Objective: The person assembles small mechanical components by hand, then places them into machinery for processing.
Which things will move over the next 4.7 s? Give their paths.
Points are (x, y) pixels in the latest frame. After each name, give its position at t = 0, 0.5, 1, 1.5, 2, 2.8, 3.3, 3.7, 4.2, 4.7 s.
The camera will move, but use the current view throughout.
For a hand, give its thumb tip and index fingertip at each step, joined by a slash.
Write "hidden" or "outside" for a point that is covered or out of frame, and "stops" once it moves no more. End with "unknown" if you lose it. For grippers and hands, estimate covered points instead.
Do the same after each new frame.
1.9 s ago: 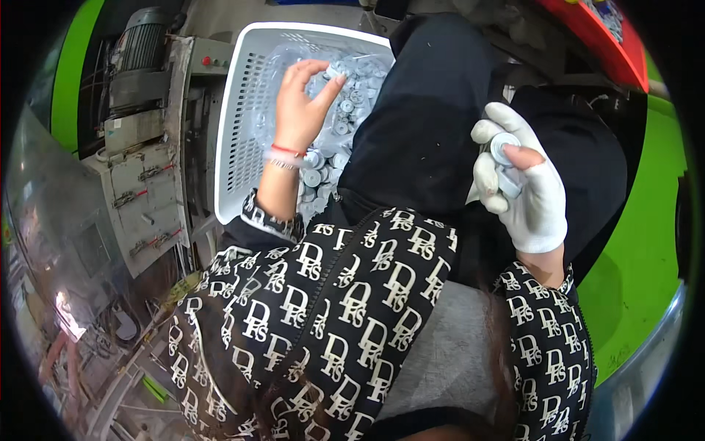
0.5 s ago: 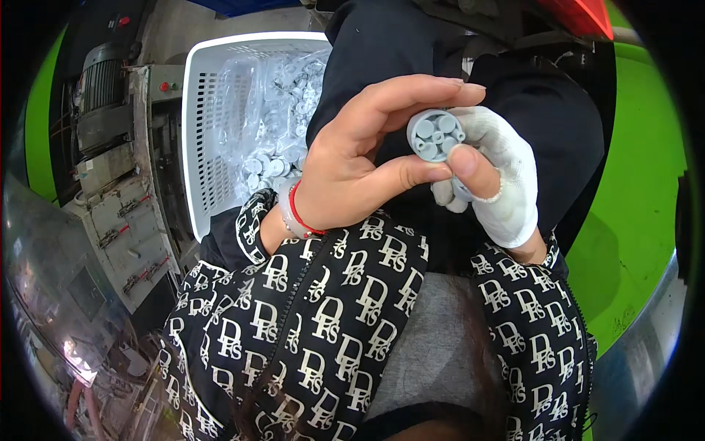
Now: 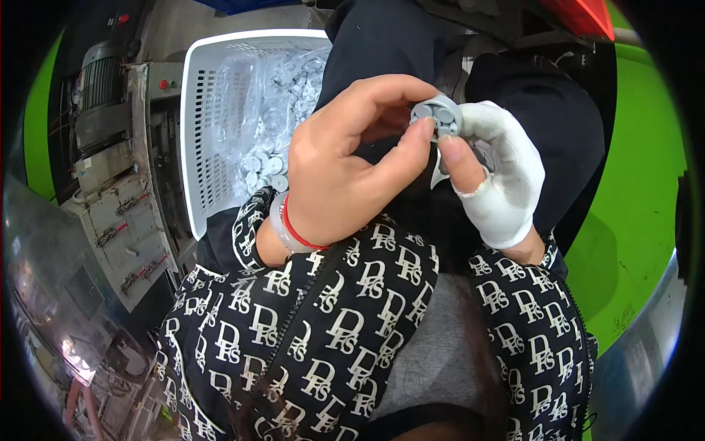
round grey plastic part: (436, 119) (439, 116) (439, 117) (447, 116) (470, 111) (464, 130) (483, 127) (478, 134) (459, 109) (465, 123)
small bunch of grey plastic parts: (483, 158) (482, 154) (482, 153) (469, 172) (488, 171) (503, 162) (495, 180) (488, 195) (499, 173) (508, 154)
left hand: (419, 128)/(421, 87) (415, 120)/(416, 90) (414, 121)/(413, 92) (402, 112)/(423, 89) (427, 110)/(427, 102) (436, 143)/(451, 97) (438, 172)/(448, 106) (455, 174)/(478, 94) (442, 120)/(450, 75) (440, 141)/(451, 82)
right hand: (438, 143)/(447, 120) (436, 145)/(445, 126) (438, 143)/(445, 127) (464, 119)/(450, 124) (491, 111)/(458, 127) (461, 152)/(471, 108) (482, 137)/(460, 106) (510, 138)/(440, 132) (484, 162)/(497, 121) (465, 145)/(485, 115)

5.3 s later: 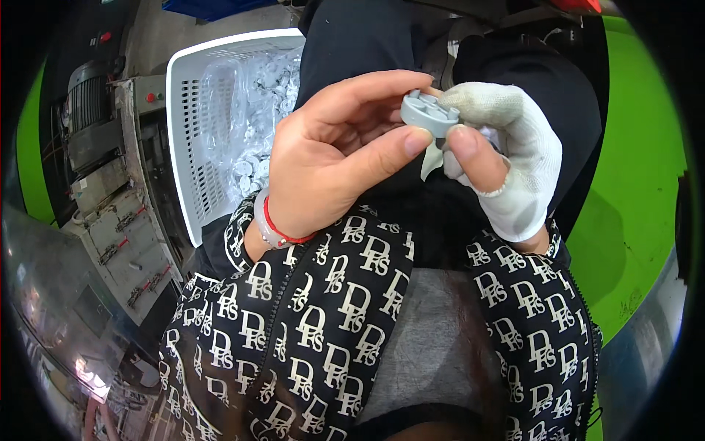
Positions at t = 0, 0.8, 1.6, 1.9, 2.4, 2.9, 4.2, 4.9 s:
round grey plastic part: (430, 114) (429, 114) (447, 108) (439, 114) (437, 115) (437, 105) (432, 108) (248, 105)
left hand: (419, 141)/(420, 79) (413, 136)/(418, 75) (423, 122)/(427, 75) (414, 122)/(421, 90) (414, 130)/(420, 89) (343, 91)/(375, 76) (415, 140)/(422, 68) (255, 100)/(250, 93)
right hand: (448, 133)/(449, 94) (464, 132)/(450, 105) (447, 130)/(453, 83) (445, 128)/(451, 84) (444, 129)/(448, 89) (441, 126)/(452, 80) (444, 129)/(439, 112) (501, 71)/(458, 45)

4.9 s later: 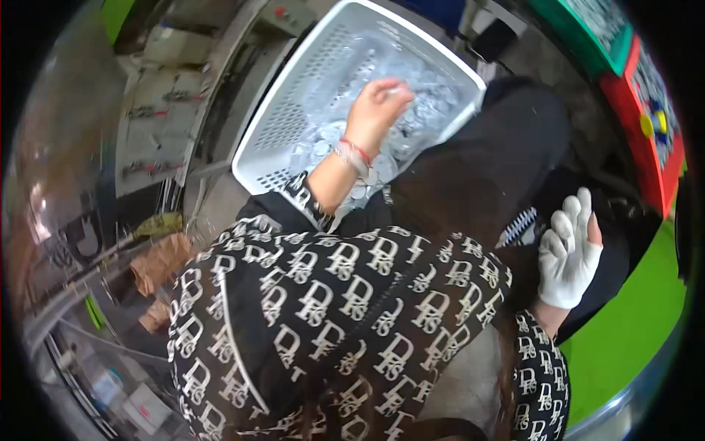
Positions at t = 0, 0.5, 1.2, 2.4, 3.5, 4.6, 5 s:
left hand: (402, 97)/(399, 86) (391, 97)/(396, 86) (399, 141)/(392, 138) (637, 87)/(631, 74) (612, 86)/(610, 72) unknown
right hand: (594, 220)/(583, 188) (555, 197)/(562, 160) (543, 211)/(561, 183) outside unknown

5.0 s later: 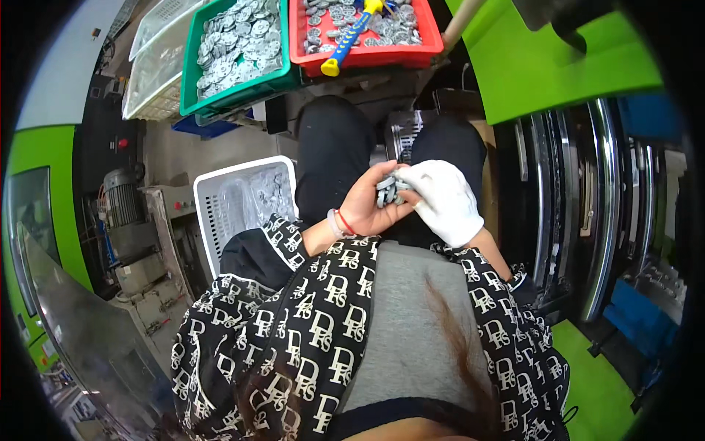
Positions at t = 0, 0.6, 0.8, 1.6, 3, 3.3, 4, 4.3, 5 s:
handful of grey metal discs: (389, 191) (388, 218) (390, 221) (393, 225) (433, 188) (448, 173) (418, 171) (393, 167) (409, 164)
grey metal disc: hidden hidden hidden (410, 214) (457, 192) (476, 174) hidden hidden hidden
left hand: (391, 163)/(404, 168) (398, 190)/(407, 200) (401, 193)/(414, 204) (403, 192)/(416, 208) (455, 176)/(460, 184) (469, 155)/(476, 163) (421, 137)/(436, 156) (397, 142)/(411, 152) (413, 140)/(425, 148)
right hand: (408, 195)/(404, 178) (407, 230)/(403, 215) (409, 229)/(406, 212) (428, 225)/(417, 211) (464, 206)/(465, 176) (470, 195)/(488, 153) unknown

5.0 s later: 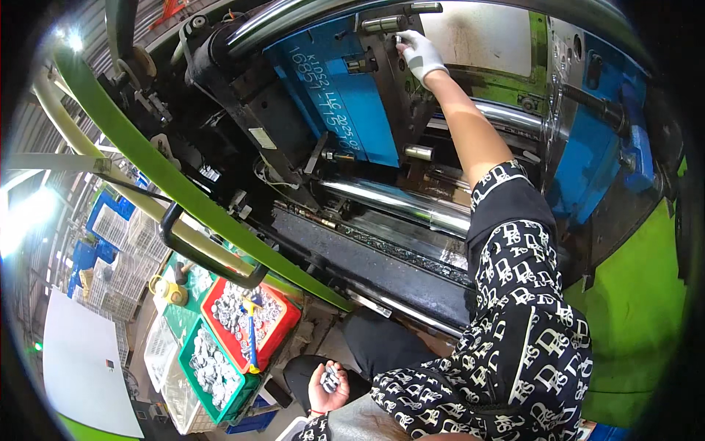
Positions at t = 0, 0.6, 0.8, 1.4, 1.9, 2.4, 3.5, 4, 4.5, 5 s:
handful of grey metal discs: (329, 379) (329, 379) (328, 378) (331, 376) (331, 330) (335, 346) (333, 342) (335, 366) stops
grey metal disc: hidden hidden hidden hidden hidden (327, 333) (317, 252) (415, 67) (405, 63) (406, 62)
right hand: (398, 47)/(399, 35) (401, 47)/(404, 36) (401, 47)/(403, 35) (400, 50)/(400, 39) (327, 235)/(316, 224) (330, 336)/(329, 323) (323, 261)/(315, 239) (412, 69)/(415, 61) (404, 69)/(407, 56) (404, 67)/(409, 55)

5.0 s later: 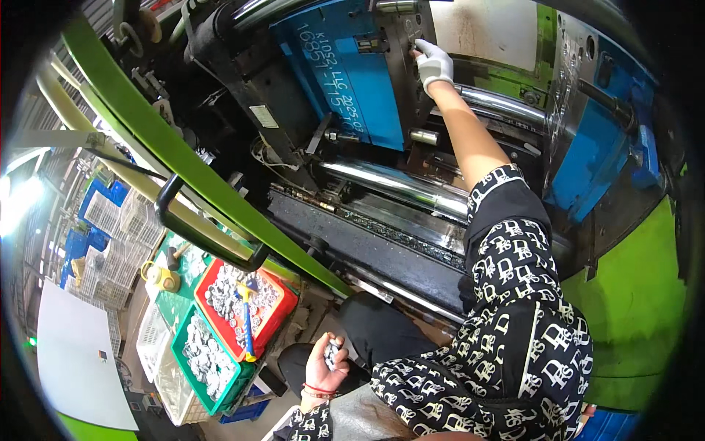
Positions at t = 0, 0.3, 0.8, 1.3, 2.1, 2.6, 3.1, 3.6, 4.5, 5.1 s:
handful of grey metal discs: (333, 353) (325, 360) (328, 360) (288, 404) outside (313, 339) (313, 336) (328, 327) (347, 371) (349, 372)
grey metal disc: hidden hidden hidden hidden hidden (312, 314) (302, 295) (317, 286) (425, 72) (423, 72)
left hand: (324, 337)/(331, 337) (317, 340)/(323, 346) (320, 341)/(327, 345) (304, 440)/(335, 423) outside (289, 307)/(312, 285) (300, 307)/(314, 298) (314, 300)/(333, 307) (342, 353)/(346, 362) (343, 354)/(347, 362)
right hand: (411, 51)/(417, 41) (421, 53)/(423, 42) (413, 50)/(417, 45) (451, 48)/(452, 38) (434, 54)/(428, 45) (319, 317)/(300, 302) (308, 298)/(308, 291) (329, 300)/(311, 276) (421, 76)/(423, 65) (419, 76)/(422, 65)

